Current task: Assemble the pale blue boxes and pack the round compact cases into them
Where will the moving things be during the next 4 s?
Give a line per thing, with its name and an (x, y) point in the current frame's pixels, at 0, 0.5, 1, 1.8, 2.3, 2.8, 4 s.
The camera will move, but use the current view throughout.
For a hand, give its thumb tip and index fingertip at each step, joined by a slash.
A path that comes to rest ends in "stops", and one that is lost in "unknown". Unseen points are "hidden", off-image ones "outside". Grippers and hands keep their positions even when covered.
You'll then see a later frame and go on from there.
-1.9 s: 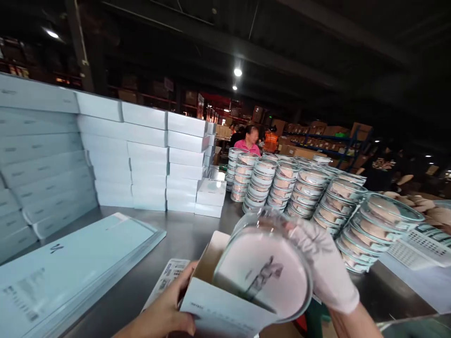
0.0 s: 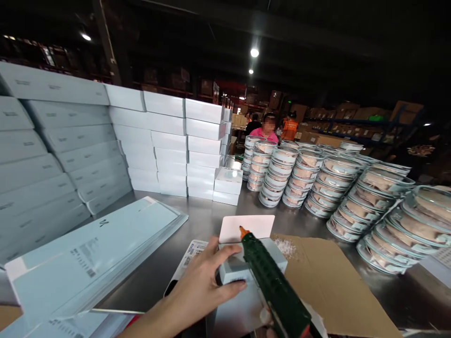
pale blue box: (243, 280) (249, 280) (242, 286) (238, 278) (256, 188) (231, 170) (233, 173)
pale blue box: (95, 248) (95, 248) (95, 248) (95, 248) (95, 248) (113, 241) (124, 245)
left hand: (237, 281)/(242, 251) (238, 286)/(241, 256) (215, 298)/(231, 263) (218, 280)/(225, 266) (159, 238)/(165, 225) (125, 213)/(111, 213) (120, 205)/(107, 211)

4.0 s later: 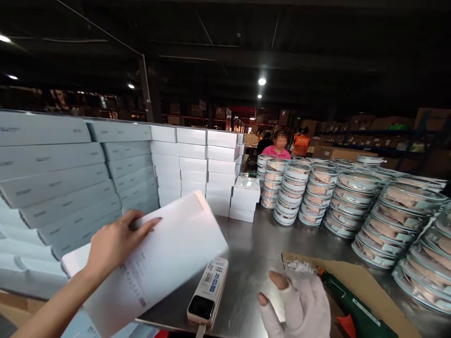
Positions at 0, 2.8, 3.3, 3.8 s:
green hot glue gun: (356, 308) hidden hidden (353, 322)
pale blue box: (155, 258) outside outside outside
left hand: (157, 222)/(145, 227) outside/(259, 328) outside/(247, 330) outside

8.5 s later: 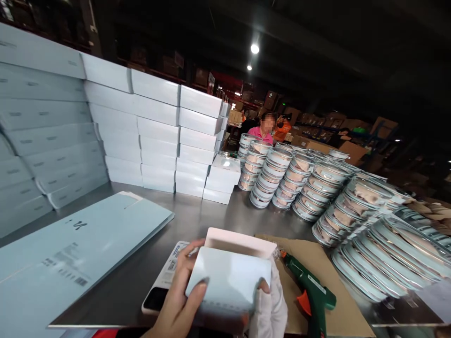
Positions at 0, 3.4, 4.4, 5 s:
pale blue box: (231, 277) (259, 227) (229, 158) (229, 158)
pale blue box: (74, 255) (74, 255) (122, 235) (193, 291)
left hand: (197, 272)/(205, 259) (195, 232)/(195, 212) (114, 212)/(89, 207) (174, 277)/(171, 272)
right hand: (255, 285)/(262, 255) (260, 233)/(266, 217) (215, 249)/(220, 235) (238, 314)/(230, 287)

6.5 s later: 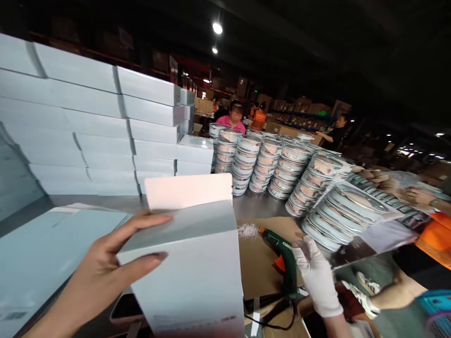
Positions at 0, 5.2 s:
right hand: (287, 243)/(289, 236) (229, 241)/(237, 221)

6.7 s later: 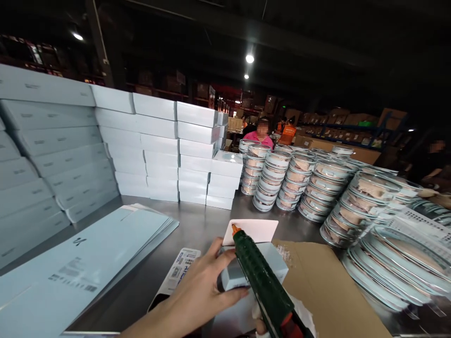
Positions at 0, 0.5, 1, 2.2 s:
green hot glue gun: hidden hidden (326, 290) (311, 271)
pale blue box: (243, 277) (242, 279) (240, 282) (261, 227)
left hand: (239, 287)/(245, 254) (226, 278)/(232, 250) (215, 292)/(229, 262) (201, 240)/(200, 214)

